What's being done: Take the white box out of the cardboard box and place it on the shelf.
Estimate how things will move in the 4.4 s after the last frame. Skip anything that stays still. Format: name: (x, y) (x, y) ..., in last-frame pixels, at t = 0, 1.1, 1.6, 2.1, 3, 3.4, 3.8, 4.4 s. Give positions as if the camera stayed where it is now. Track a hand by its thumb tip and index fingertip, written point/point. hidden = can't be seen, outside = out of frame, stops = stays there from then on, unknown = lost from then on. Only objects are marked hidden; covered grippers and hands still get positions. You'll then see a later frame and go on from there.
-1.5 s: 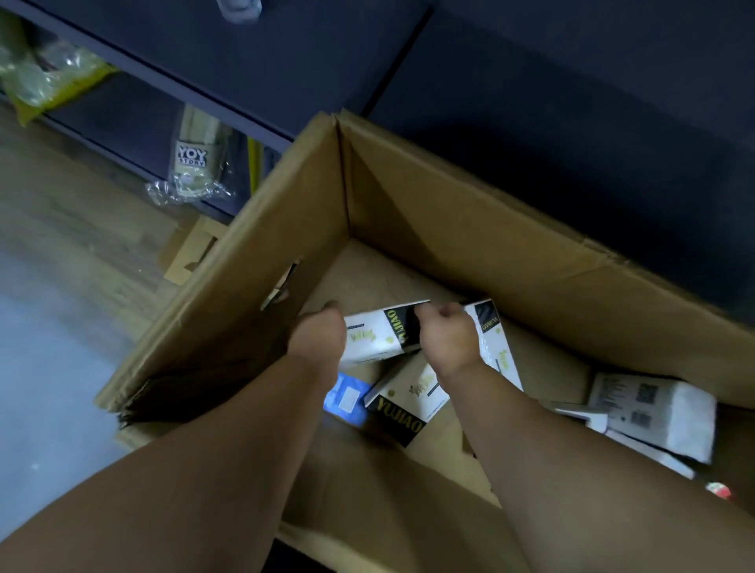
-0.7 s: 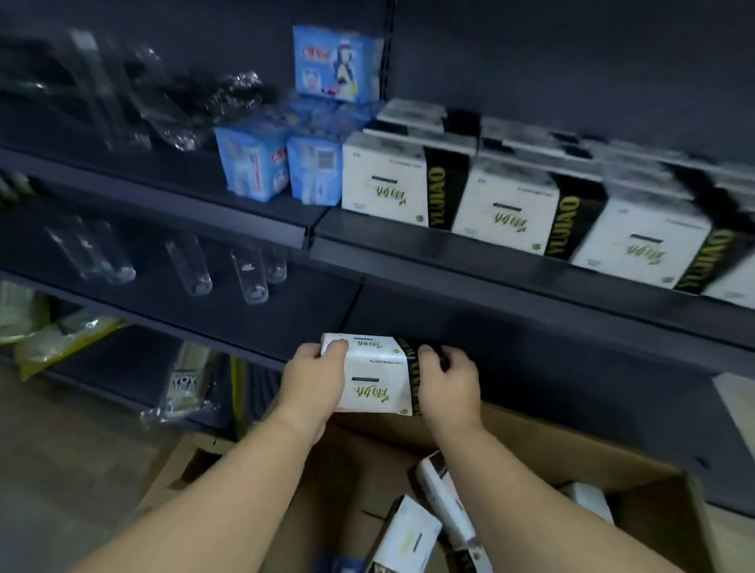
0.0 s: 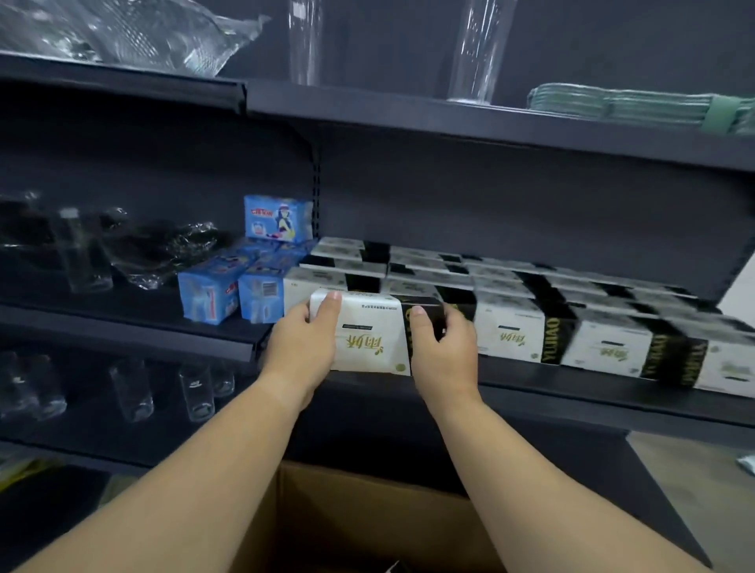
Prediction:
white and black tissue pack: (372, 334) (386, 320) (325, 312) (323, 318) (320, 316) stops
left hand: (331, 289)/(341, 313) (349, 274)/(352, 290) (287, 282)/(286, 286) (288, 287)/(287, 288) (295, 276)/(286, 276) (316, 285)/(297, 268) (332, 304)/(320, 277) (357, 313)/(343, 294)
right hand: (416, 301)/(428, 305) (429, 295)/(449, 287) (352, 299)/(361, 297) (354, 305)/(368, 300) (356, 300)/(379, 297) (364, 294)/(389, 297) (359, 306)/(380, 303) (374, 305)/(393, 309)

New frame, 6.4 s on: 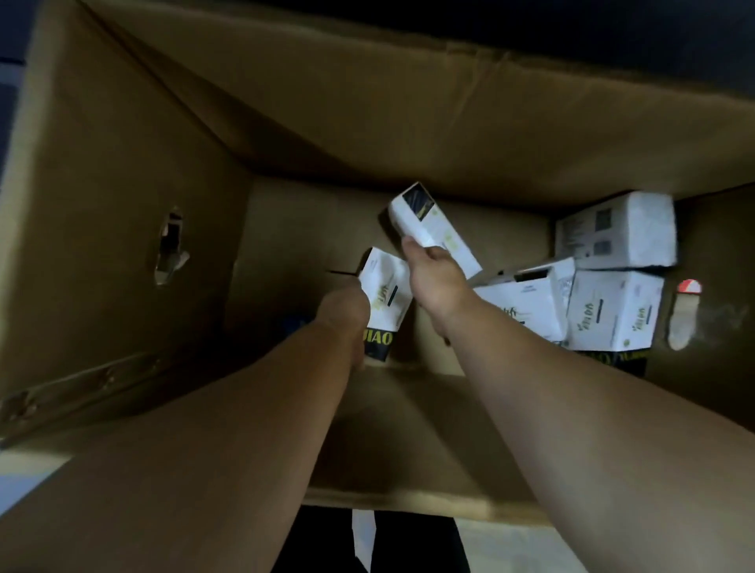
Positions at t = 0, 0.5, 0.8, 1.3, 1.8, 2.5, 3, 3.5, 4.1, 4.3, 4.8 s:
white and black tissue pack: (382, 301) (378, 299) (379, 300) (416, 255) (725, 60) hidden hidden hidden hidden hidden outside
right hand: (408, 233)/(411, 246) (383, 239)/(402, 243) (394, 245)/(408, 256) (470, 199)/(464, 225) outside unknown

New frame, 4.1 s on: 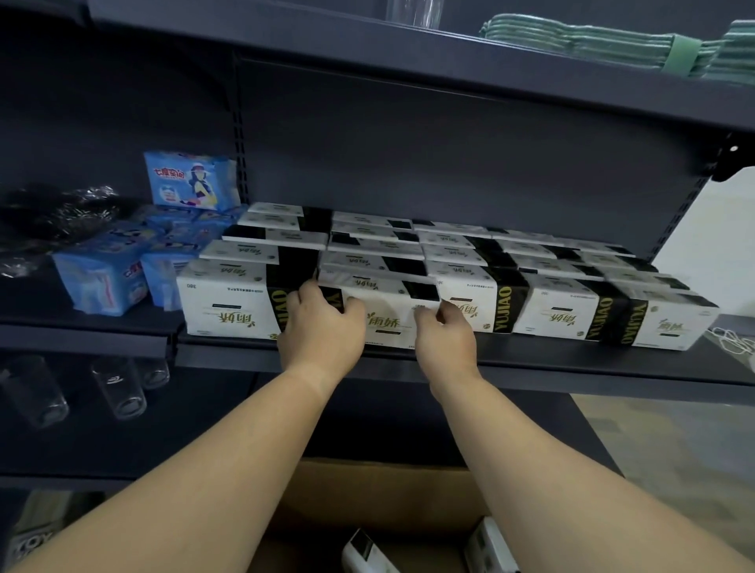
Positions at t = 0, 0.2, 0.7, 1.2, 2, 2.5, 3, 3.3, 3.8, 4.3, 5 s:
white and black tissue pack: (376, 311) (375, 314) (373, 314) (374, 314) (361, 312) stops
white and black tissue pack: (368, 555) (368, 555) (368, 555) (368, 555) (368, 555) (368, 555) (368, 555) (388, 572) (382, 572) (388, 564) (455, 508)
left hand: (348, 296)/(322, 286) (351, 300)/(316, 282) (349, 301)/(321, 278) (353, 304)/(321, 280) (448, 395)/(440, 406) (428, 495)/(419, 501) (391, 541)/(381, 544) (389, 547)/(377, 551) (375, 542)/(355, 535) (370, 533)/(354, 532) (426, 462)/(411, 463)
right hand: (422, 308)/(418, 316) (419, 310)/(414, 308) (413, 311)/(422, 302) (422, 311)/(437, 297) (480, 386)/(486, 395) (461, 501)/(462, 521) (416, 552)/outside (414, 564)/outside (407, 571)/outside (415, 568)/outside (492, 486)/(491, 483)

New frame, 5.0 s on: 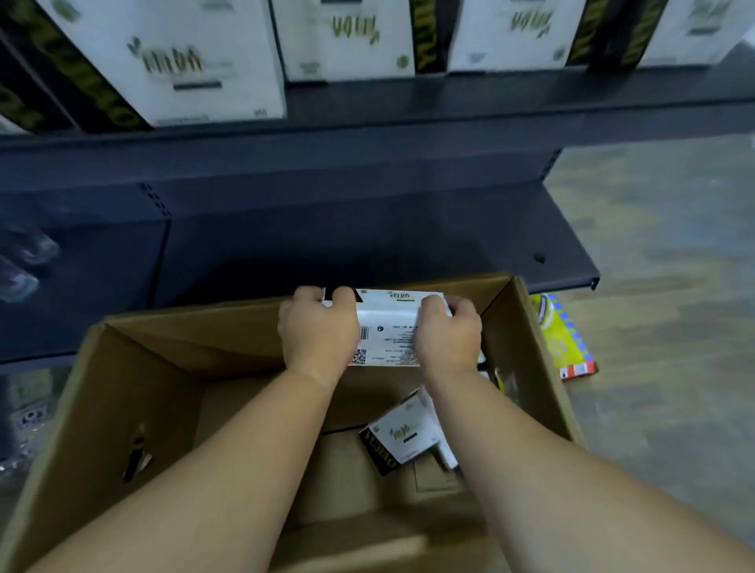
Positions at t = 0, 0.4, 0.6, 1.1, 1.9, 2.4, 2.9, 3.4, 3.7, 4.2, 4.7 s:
white and black tissue pack: (385, 327) (421, 252) (445, 196) (474, 88) (406, 41) (403, 4) (387, 27) (386, 38) (387, 36) (387, 36) (378, 39)
left hand: (339, 285)/(330, 290) (347, 187)/(332, 212) (360, 104)/(342, 137) outside/(345, 2) outside outside outside outside outside outside (365, 88)/(330, 90)
right hand: (425, 297)/(432, 295) (489, 196)/(495, 191) (539, 131)/(550, 117) outside outside outside outside outside outside outside (492, 82)/(505, 98)

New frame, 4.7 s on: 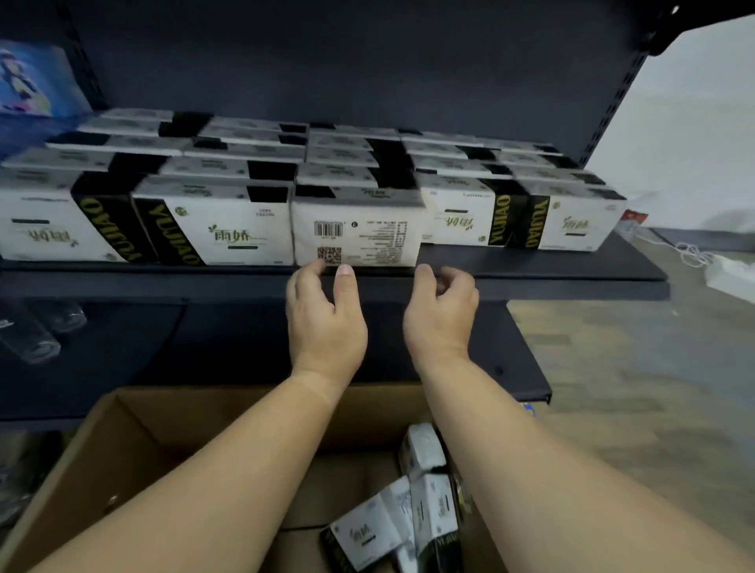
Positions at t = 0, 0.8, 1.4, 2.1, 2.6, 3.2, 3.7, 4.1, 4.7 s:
white and black tissue pack: (361, 534) (361, 534) (363, 529) (368, 528) (378, 472) (419, 380) (430, 364) (470, 311) (493, 235)
left hand: (342, 265)/(324, 256) (330, 476)/(309, 496) (337, 500)/(338, 524) (343, 503)/(349, 529) (348, 443)/(355, 463) (385, 350)/(386, 371) (384, 331)/(385, 353) (426, 279)/(422, 294) (465, 216)/(458, 210)
right hand: (423, 262)/(437, 266) (394, 457)/(404, 461) (389, 497)/(400, 495) (384, 505)/(390, 513) (400, 453)/(407, 452) (463, 348)/(461, 359) (503, 329)/(497, 339) (563, 293)/(550, 304) (572, 229)/(568, 225)

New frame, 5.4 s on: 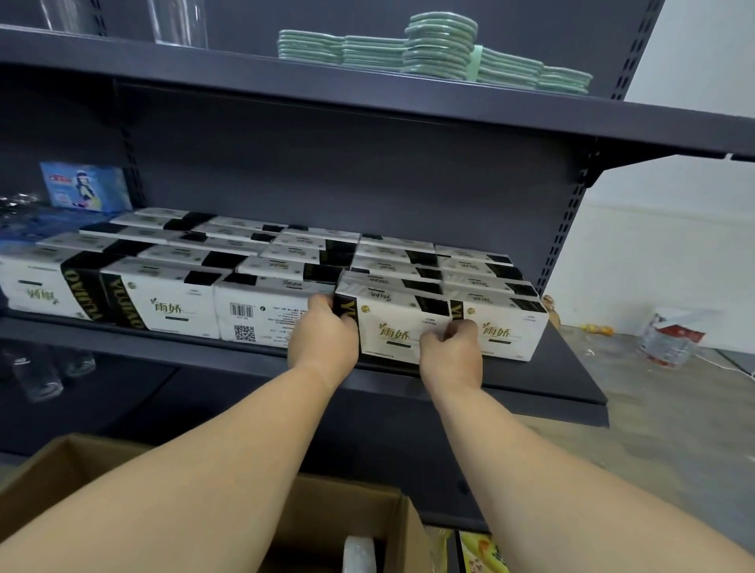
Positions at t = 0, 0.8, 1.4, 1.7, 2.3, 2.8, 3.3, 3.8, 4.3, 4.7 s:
left hand: (340, 311)/(334, 306) (343, 326)/(334, 290) (336, 340)/(331, 313) (338, 373)/(335, 360) (327, 520)/(320, 521) outside outside outside (251, 572)/outside (253, 533)/(255, 544)
right hand: (432, 330)/(441, 327) (424, 346)/(443, 337) (392, 341)/(429, 333) (385, 370)/(419, 367) (355, 530)/(363, 543) outside outside outside (330, 570)/outside (330, 542)/(346, 557)

